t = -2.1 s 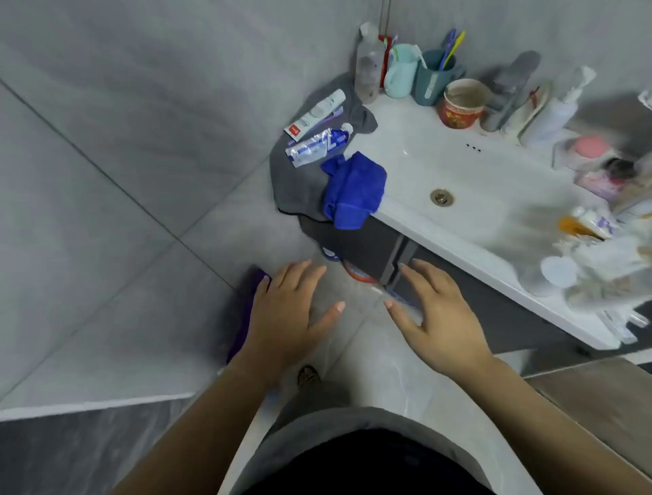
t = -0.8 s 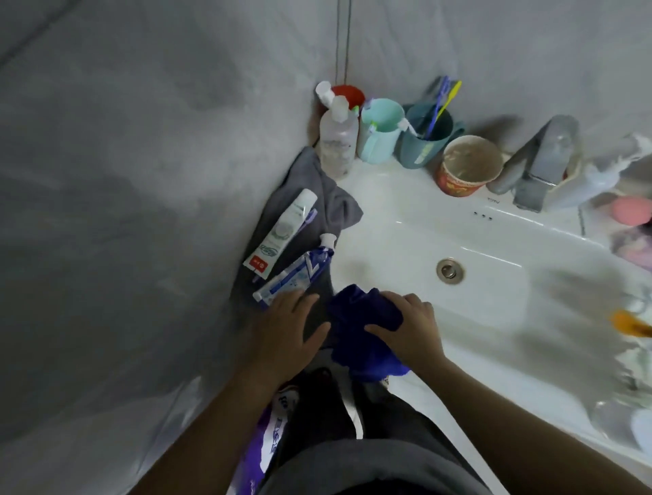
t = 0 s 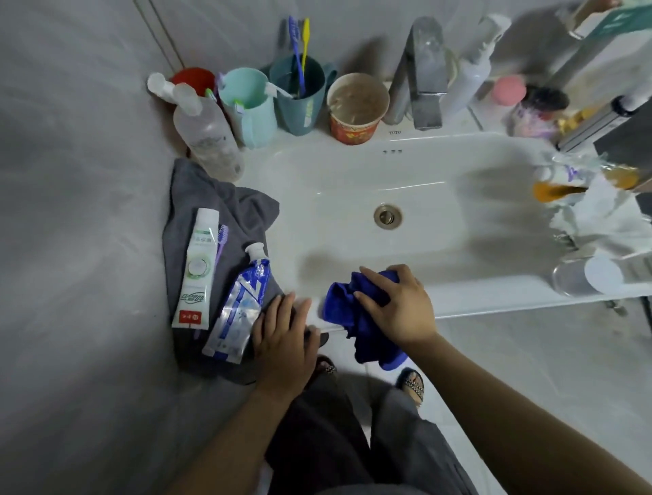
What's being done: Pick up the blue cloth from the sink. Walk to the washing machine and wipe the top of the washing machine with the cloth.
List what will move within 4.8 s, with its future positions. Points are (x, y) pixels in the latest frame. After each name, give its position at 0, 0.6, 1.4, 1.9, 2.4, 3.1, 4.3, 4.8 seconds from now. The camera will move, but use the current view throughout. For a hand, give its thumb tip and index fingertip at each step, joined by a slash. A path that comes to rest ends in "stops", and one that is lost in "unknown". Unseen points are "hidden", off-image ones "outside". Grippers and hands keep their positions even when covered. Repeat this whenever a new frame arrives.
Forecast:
blue cloth: (367, 318) (526, 413) outside outside outside outside outside outside
left hand: (313, 328)/(306, 305) (467, 369)/(442, 327) outside outside outside outside outside outside
right hand: (357, 294)/(362, 270) (550, 379)/(548, 354) outside outside outside outside outside outside

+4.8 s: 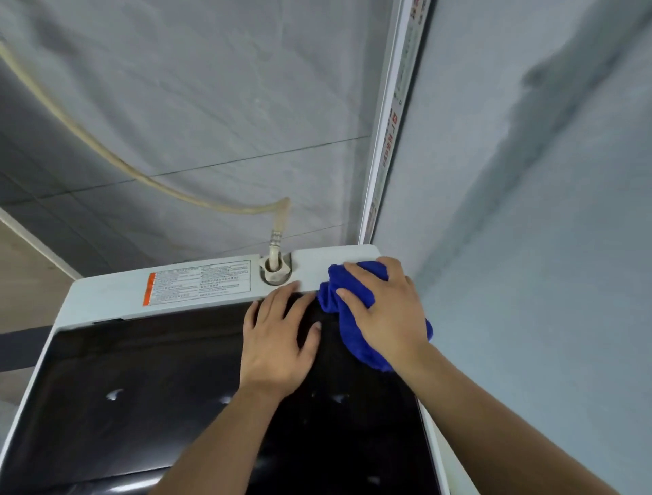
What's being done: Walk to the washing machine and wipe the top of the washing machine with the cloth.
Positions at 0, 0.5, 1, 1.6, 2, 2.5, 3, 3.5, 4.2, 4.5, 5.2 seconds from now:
blue cloth: (363, 316) (360, 299) (353, 310) (325, 298) (328, 298) (313, 318) (233, 319) (217, 314) (207, 294) (166, 321) (135, 301)
left hand: (315, 323)/(312, 294) (316, 321)/(313, 293) (315, 324)/(312, 295) (253, 282)/(246, 259) (253, 282)/(247, 260) (234, 288)/(229, 259) (171, 289)/(180, 262) (172, 288)/(180, 262) (97, 306)/(97, 281) (93, 305)/(93, 278) (60, 337)/(57, 306)
right hand: (344, 288)/(348, 262) (347, 264)/(351, 245) (339, 277)/(343, 257) (312, 264)/(315, 248) (311, 271)/(314, 252) (293, 278)/(300, 257) (217, 284)/(235, 261) (201, 279)/(218, 254) (186, 256)/(210, 243) (150, 287)/(171, 267) (112, 269)/(134, 254)

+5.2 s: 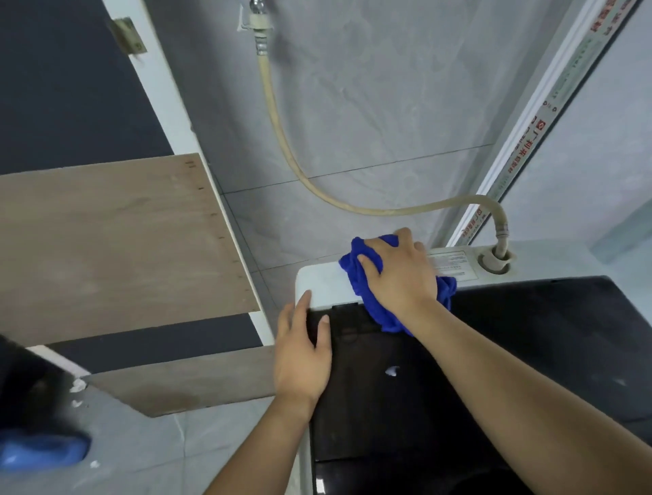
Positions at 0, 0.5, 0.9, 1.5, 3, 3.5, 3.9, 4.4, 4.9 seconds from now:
blue cloth: (379, 285) (339, 281) (334, 282) (439, 341) outside outside outside outside (601, 317)
left hand: (324, 314)/(309, 287) (319, 322)/(299, 299) (320, 321)/(299, 296) (330, 325)/(304, 303) (647, 487)/(629, 439) (647, 486)/(628, 434) outside/(638, 432) (567, 308)/(547, 280) (549, 314)/(527, 285)
right hand: (364, 253)/(369, 241) (318, 256)/(320, 242) (313, 257)/(315, 242) (422, 296)/(427, 274) outside outside outside (648, 315)/(636, 287) (601, 271)/(597, 253)

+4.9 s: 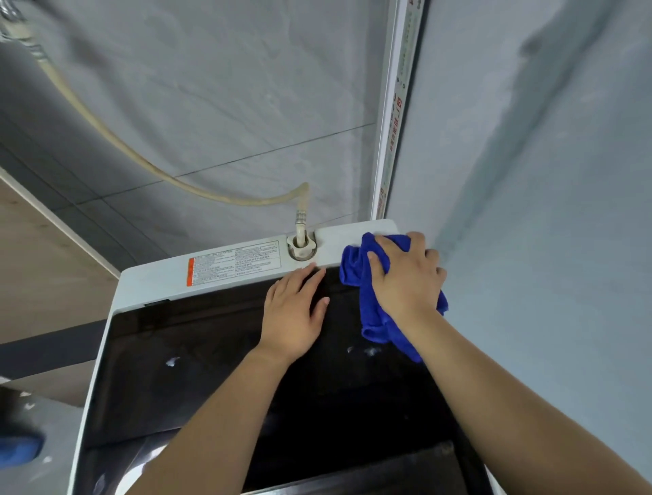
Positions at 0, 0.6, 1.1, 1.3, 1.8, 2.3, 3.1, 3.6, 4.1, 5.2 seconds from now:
blue cloth: (379, 294) (382, 322) (365, 398) (354, 392) (328, 347) (311, 317) (308, 376) (262, 371) (254, 342) (223, 408)
left hand: (326, 296)/(321, 270) (322, 298)/(321, 273) (262, 424)/(249, 388) (255, 399)/(240, 369) (253, 393)/(241, 363) (254, 393)/(241, 362) (244, 408)/(239, 364) (211, 439)/(211, 395) (203, 439)/(206, 398) (109, 420)/(117, 385)
right hand: (375, 252)/(383, 234) (374, 280)/(379, 258) (355, 355)/(362, 322) (344, 350)/(349, 317) (317, 307)/(326, 279) (297, 278)/(308, 255) (298, 331)/(310, 299) (246, 328)/(261, 297) (236, 296)/(251, 272) (213, 364)/(232, 333)

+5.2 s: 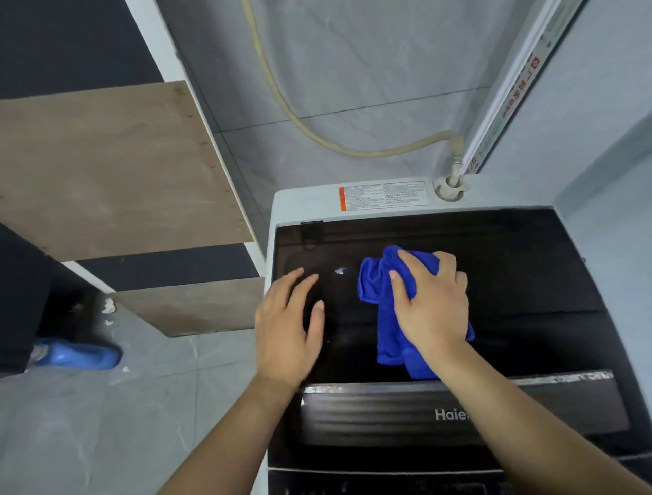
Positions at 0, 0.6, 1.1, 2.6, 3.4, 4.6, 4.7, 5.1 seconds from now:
blue cloth: (399, 310) (346, 287) (339, 291) (277, 282) (289, 245) (281, 339) (300, 341) (293, 348)
left hand: (317, 301)/(313, 276) (276, 281)/(268, 254) (275, 280)/(267, 252) (245, 230)/(254, 208) (283, 212)/(296, 194) (313, 298)/(343, 299) (313, 296)/(342, 300) (315, 302)/(342, 300)
right hand: (397, 271)/(406, 249) (346, 243)/(362, 225) (333, 248)/(347, 228) (286, 244)/(303, 227) (304, 213)/(322, 202) (313, 339)/(337, 348) (333, 339)/(357, 348) (327, 347)/(351, 356)

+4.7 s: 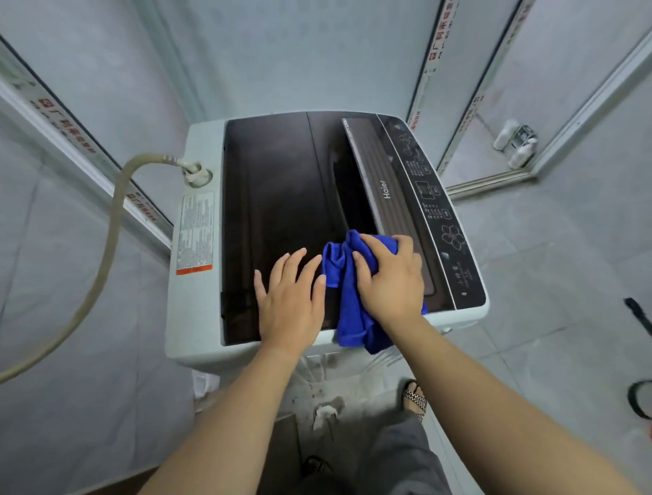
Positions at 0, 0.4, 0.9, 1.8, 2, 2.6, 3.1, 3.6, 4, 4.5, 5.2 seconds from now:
blue cloth: (360, 289) (367, 295) (408, 237) (363, 199) (370, 204) (360, 177) (331, 135) (330, 143) (368, 202) (422, 235) (408, 196)
left hand: (319, 275)/(317, 255) (321, 280)/(316, 257) (326, 240)/(316, 220) (311, 178)/(302, 163) (311, 179)/(301, 162) (316, 174)/(302, 164) (314, 179)/(301, 167) (315, 179)/(303, 167) (323, 178)/(315, 169) (375, 215)/(363, 197) (375, 216)/(364, 198)
right hand: (358, 251)/(361, 234) (364, 258)/(367, 240) (404, 198)/(401, 182) (345, 164)/(347, 155) (349, 176)/(349, 162) (341, 151)/(341, 139) (316, 101)/(318, 99) (318, 110)/(320, 105) (353, 167)/(351, 156) (417, 209)/(418, 195) (404, 165)/(407, 157)

